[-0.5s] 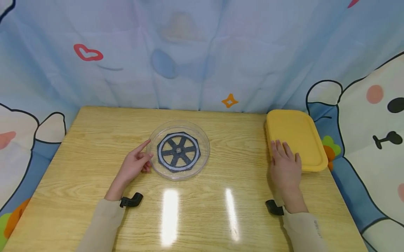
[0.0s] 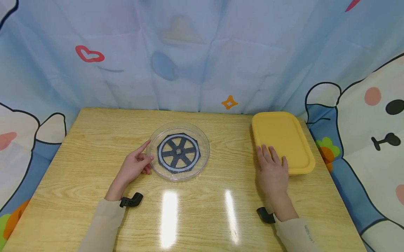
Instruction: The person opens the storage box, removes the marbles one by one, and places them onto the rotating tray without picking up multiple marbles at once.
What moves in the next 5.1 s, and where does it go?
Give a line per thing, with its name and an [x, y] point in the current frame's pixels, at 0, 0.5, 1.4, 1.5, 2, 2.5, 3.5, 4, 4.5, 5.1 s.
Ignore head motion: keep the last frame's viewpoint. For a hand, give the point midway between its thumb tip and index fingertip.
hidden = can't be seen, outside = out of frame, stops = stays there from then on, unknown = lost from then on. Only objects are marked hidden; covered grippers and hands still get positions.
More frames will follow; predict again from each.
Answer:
yellow storage box with hinged lid: [283, 143] [263, 147] [252, 151] [252, 152] [253, 151] [254, 153] stops
right hand: [268, 155] [250, 162] [241, 165] [241, 165] [253, 158] [304, 147] [328, 165] [322, 169] [325, 158] [277, 131]

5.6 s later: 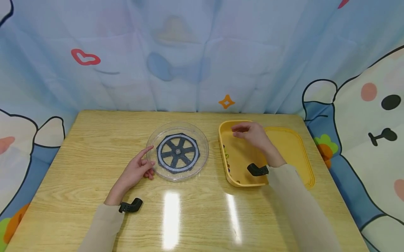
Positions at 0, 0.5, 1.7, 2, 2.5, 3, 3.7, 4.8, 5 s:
blue marble: [223, 146] [224, 145] [226, 141] [230, 133] [217, 134] [195, 140] [193, 151] stops
right hand: [243, 131] [233, 143] [236, 139] [238, 132] [227, 133] [206, 140] [209, 138] [235, 146] [235, 148]

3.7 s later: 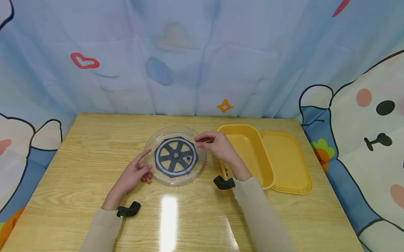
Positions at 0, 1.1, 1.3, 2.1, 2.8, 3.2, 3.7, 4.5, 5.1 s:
green marble: [224, 158] [224, 158] [224, 155] [225, 151] [224, 138] [211, 137] [188, 147] [182, 175] [182, 175]
right hand: [207, 142] [233, 150] [233, 151] [234, 149] [234, 137] [221, 137] [198, 149] [208, 144] [231, 139]

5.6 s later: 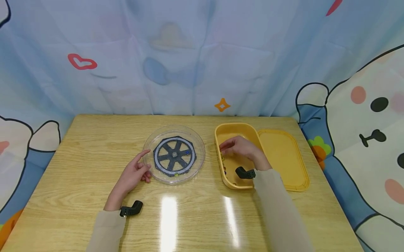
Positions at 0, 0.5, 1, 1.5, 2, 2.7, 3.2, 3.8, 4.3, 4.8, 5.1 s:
green marble: [223, 158] [223, 157] [223, 156] [222, 153] [222, 145] [206, 142] [191, 148] [184, 152] [168, 172] stops
right hand: [231, 149] [231, 154] [231, 154] [231, 150] [231, 144] [217, 143] [201, 148] [195, 153] [202, 148] [224, 138] [232, 141]

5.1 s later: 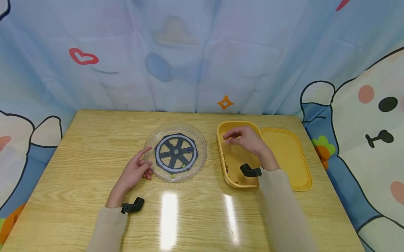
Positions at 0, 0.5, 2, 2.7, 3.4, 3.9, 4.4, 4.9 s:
green marble: [225, 160] [225, 160] [228, 145] [207, 143] [186, 151] [160, 167] stops
right hand: [235, 140] [235, 152] [238, 144] [218, 144] [198, 151] [197, 150] [217, 141] [237, 138]

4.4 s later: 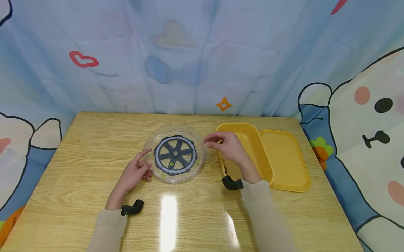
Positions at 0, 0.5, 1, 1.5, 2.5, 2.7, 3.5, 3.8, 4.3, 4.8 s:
black and white marble: [224, 163] [224, 163] [224, 163] [225, 160] [225, 156] [226, 151] [209, 142] [197, 146] [186, 151] [174, 170]
right hand: [216, 142] [236, 139] [234, 156] [234, 158] [235, 154] [236, 149] [220, 142] [209, 146] [199, 152] [198, 152]

